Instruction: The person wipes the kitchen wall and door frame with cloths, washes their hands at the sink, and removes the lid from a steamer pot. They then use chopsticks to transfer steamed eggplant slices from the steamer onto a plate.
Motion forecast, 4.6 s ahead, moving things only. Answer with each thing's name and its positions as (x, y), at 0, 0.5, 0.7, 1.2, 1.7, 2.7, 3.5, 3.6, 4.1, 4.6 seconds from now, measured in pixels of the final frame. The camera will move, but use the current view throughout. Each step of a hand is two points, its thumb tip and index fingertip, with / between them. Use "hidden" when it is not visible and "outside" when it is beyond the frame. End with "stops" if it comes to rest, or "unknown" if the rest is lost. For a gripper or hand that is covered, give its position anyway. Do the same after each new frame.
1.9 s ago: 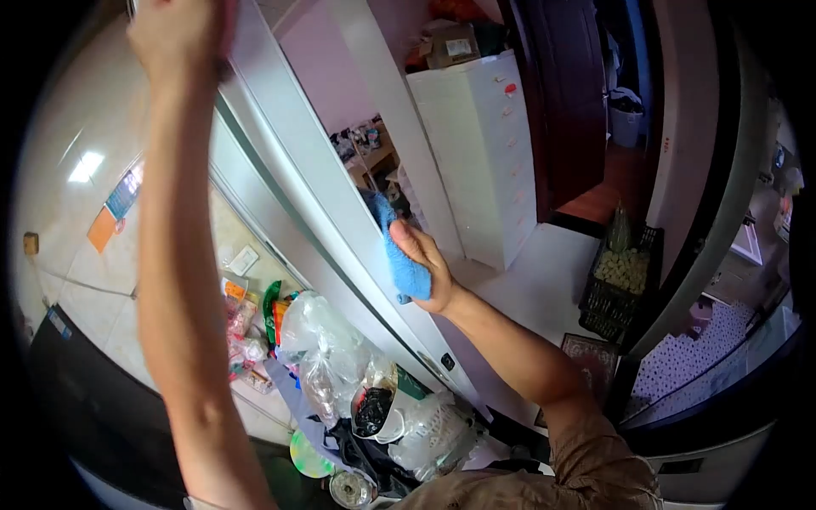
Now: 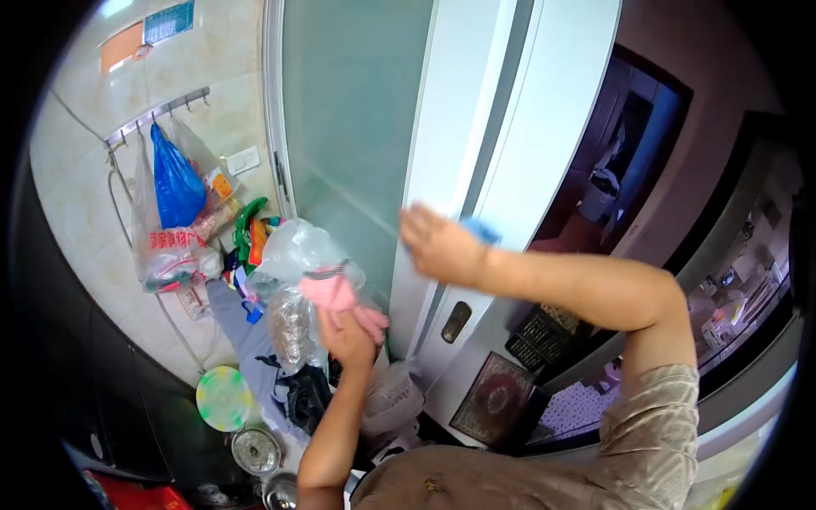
pink cloth: (338, 296) (421, 256) (457, 238) (543, 196) (443, 378) (500, 462) (641, 454) (640, 445) (621, 443) (642, 468)
blue cloth: (479, 231) (504, 237) (514, 239) (536, 245) (501, 330) outside (755, 419) hidden hidden hidden

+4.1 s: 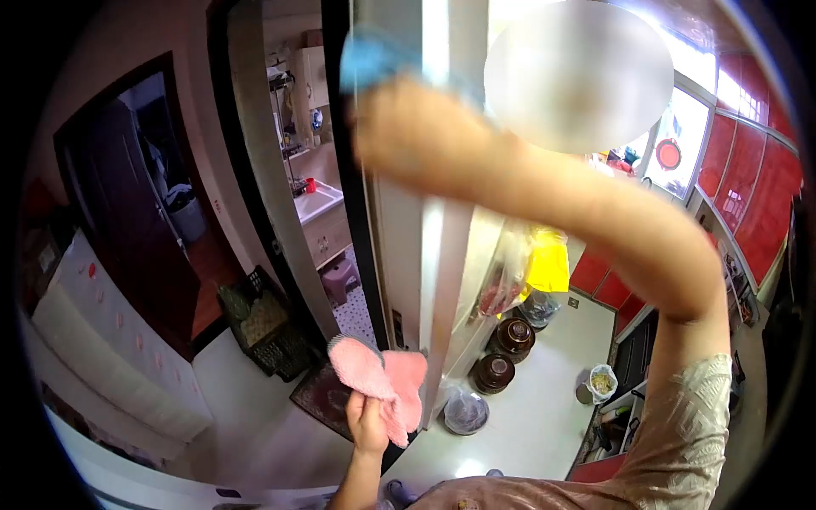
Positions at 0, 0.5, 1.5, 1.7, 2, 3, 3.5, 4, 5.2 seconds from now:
pink cloth: (380, 381) (419, 381) outside outside outside outside outside (559, 31) (541, 361)
blue cloth: (389, 66) (512, 86) (547, 54) outside (554, 20) (566, 39) outside (553, 69) (557, 118)
left hand: (373, 387)/(376, 369) (413, 396)/(405, 372) outside outside outside outside outside (551, 49)/(556, 30) (550, 374)/(550, 368)
right hand: (389, 145)/(395, 142) (488, 95)/(497, 56) (532, 40)/(540, 15) outside (549, 5)/outside (556, 37)/(556, 21) outside (549, 71)/(544, 55) (554, 130)/(558, 116)

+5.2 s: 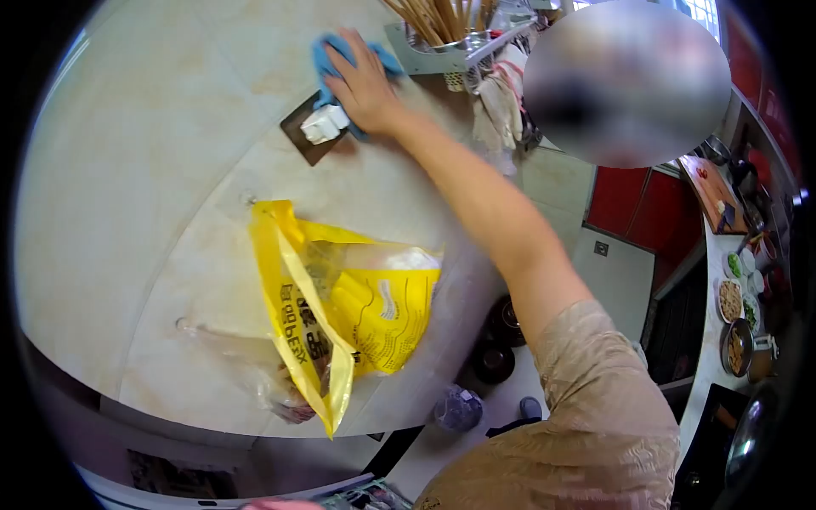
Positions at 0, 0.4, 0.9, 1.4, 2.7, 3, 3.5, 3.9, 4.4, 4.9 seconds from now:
pink cloth: (281, 505) (395, 472) (417, 446) (527, 382) (649, 142) (652, 95) (602, 34) (585, 46) stops
blue cloth: (347, 70) (455, 214) (546, 368) (586, 372) (666, 178) (672, 162) (684, 146) (690, 116) (664, 84) (664, 84)
left hand: outside (384, 476)/(399, 465) (393, 440)/(416, 429) (531, 366)/(539, 364) (651, 134)/(651, 136) (650, 84)/(648, 86) (600, 20)/(593, 18) (591, 37)/(585, 34) (616, 52)/(613, 48) (636, 111)/(637, 113)
right hand: (350, 96)/(350, 64) (466, 199)/(464, 192) (565, 344)/(542, 348) (598, 371)/(594, 382) (678, 164)/(676, 162) (683, 141)/(680, 138) (689, 122)/(686, 121) (690, 90)/(689, 91) (657, 64)/(659, 65) (677, 107)/(678, 107)

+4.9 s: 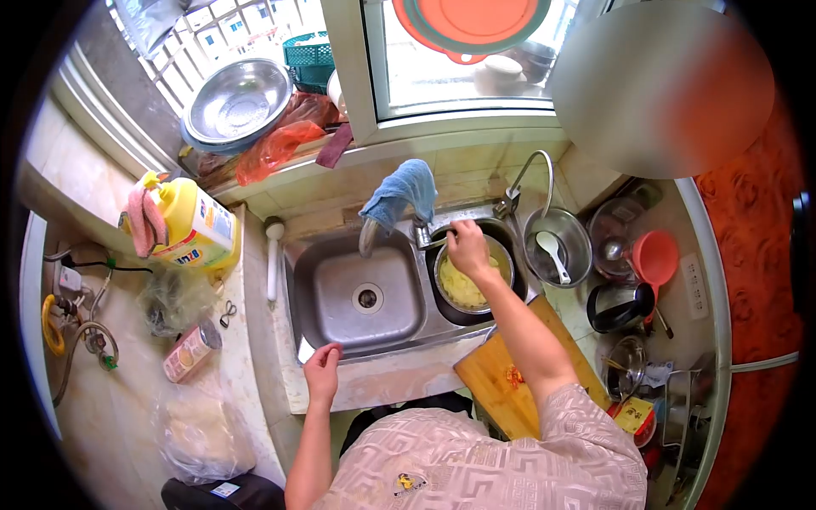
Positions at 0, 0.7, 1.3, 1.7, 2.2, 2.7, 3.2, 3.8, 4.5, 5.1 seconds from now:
chrome faucet lever: (437, 241) (436, 245) (436, 245) (436, 245) (436, 245) (436, 245) (454, 240) hidden hidden hidden
left hand: (334, 350)/(337, 344) (351, 265)/(375, 261) (372, 256)/(387, 260) (371, 273)/(368, 258) (377, 265)/(383, 272) (349, 311)/(347, 309) (327, 292)/(347, 287) (341, 288)/(346, 281) (456, 504)/(456, 498) outside
right hand: (449, 230)/(451, 222) (369, 257)/(359, 261) (359, 266)/(365, 261) (371, 264)/(370, 264) (377, 274)/(370, 275) (431, 247)/(427, 256) (343, 300)/(341, 305) (369, 352)/(373, 342) outside outside

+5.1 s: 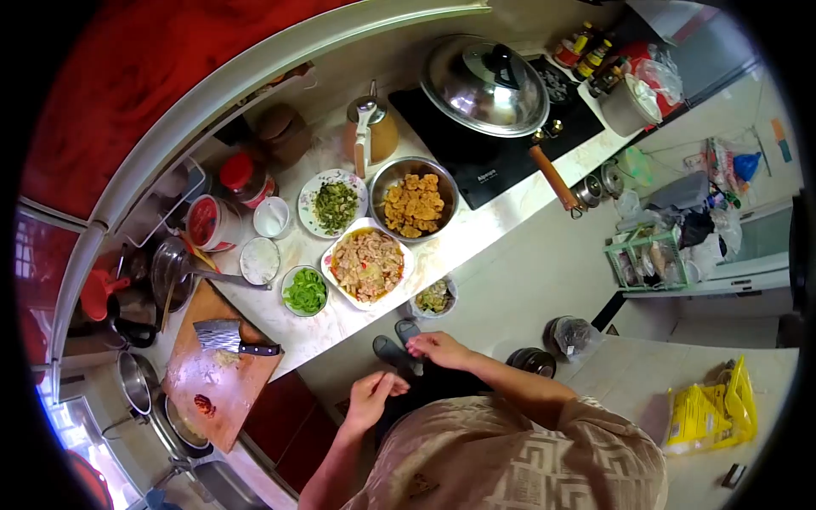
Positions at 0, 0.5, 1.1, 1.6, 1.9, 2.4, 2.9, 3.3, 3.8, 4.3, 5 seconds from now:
left hand: (391, 376)/(403, 383) (456, 338)/(465, 339) (479, 342)/(464, 345) (459, 369)/(457, 358) (448, 340)/(452, 337) (516, 333)/(508, 334) (516, 325)/(509, 322) (512, 283)/(507, 280) (537, 119)/(524, 108) (534, 74)/(507, 57) (519, 71)/(499, 58)
right hand: (414, 338)/(409, 345) (452, 329)/(442, 332) (492, 313)/(487, 300) (472, 318)/(467, 305) (475, 319)/(471, 316) (537, 255)/(539, 253) (565, 254)/(566, 256) (546, 251)/(537, 250) (561, 227)/(559, 227) (581, 275)/(578, 277) (573, 255)/(570, 257)

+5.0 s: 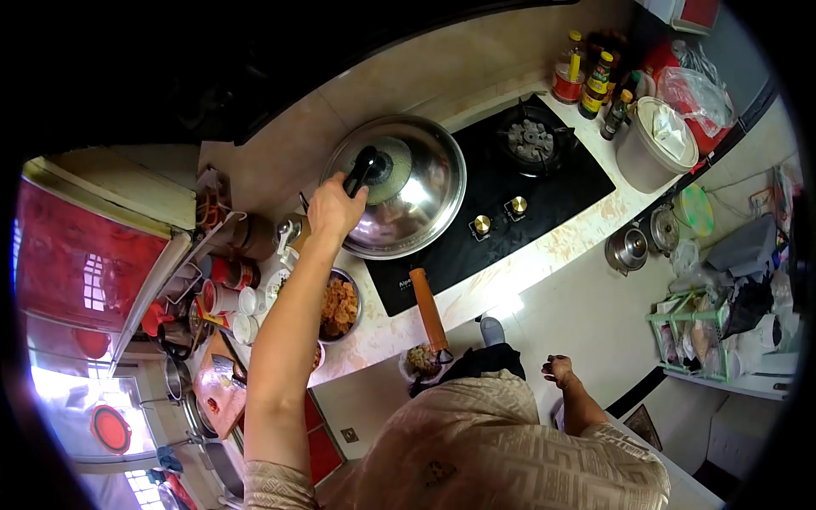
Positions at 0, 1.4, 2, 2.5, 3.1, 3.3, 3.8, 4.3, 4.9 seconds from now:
domed steel lid with black handle: (394, 186) (394, 186) (394, 186) (393, 186) (393, 187) (393, 187) (368, 174) (329, 175) (345, 169)
left hand: (363, 190)/(344, 178) (363, 191)/(341, 178) (369, 190)/(348, 177) (365, 187)/(347, 175) (367, 184)/(348, 175) (366, 184)/(349, 174) (327, 173)/(311, 170) (285, 182)/(275, 185) (305, 174)/(297, 179)

